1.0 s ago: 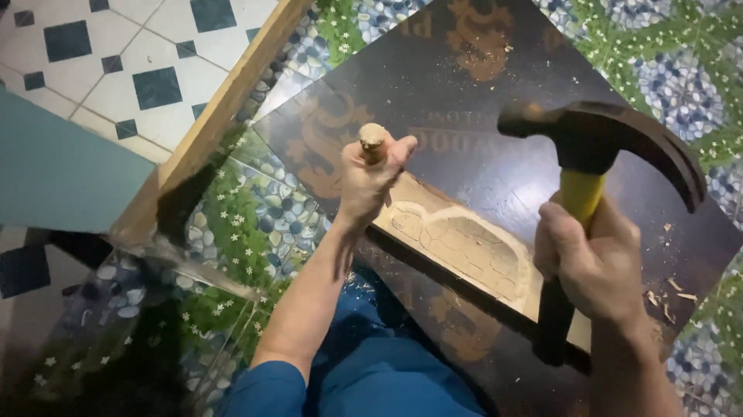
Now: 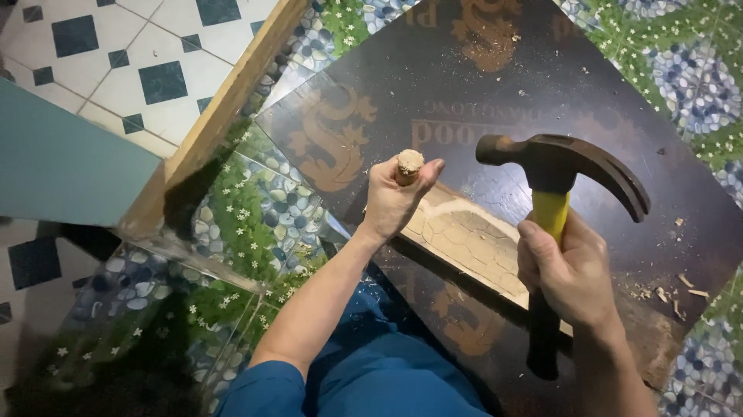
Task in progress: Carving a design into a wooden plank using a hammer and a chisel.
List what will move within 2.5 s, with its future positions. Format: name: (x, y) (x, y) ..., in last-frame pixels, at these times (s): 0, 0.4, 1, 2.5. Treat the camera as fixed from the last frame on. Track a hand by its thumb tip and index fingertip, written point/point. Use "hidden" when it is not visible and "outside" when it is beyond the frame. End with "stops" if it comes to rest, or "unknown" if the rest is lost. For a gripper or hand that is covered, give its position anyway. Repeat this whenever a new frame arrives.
claw hammer with yellow and black handle: (550, 208) (570, 198) (517, 204) (576, 224)
chisel with wooden handle: (407, 174) (409, 181) (422, 181) (412, 184)
right hand: (525, 227)/(521, 221) (530, 236)/(534, 228) (507, 235)/(503, 230) (530, 264)/(536, 248)

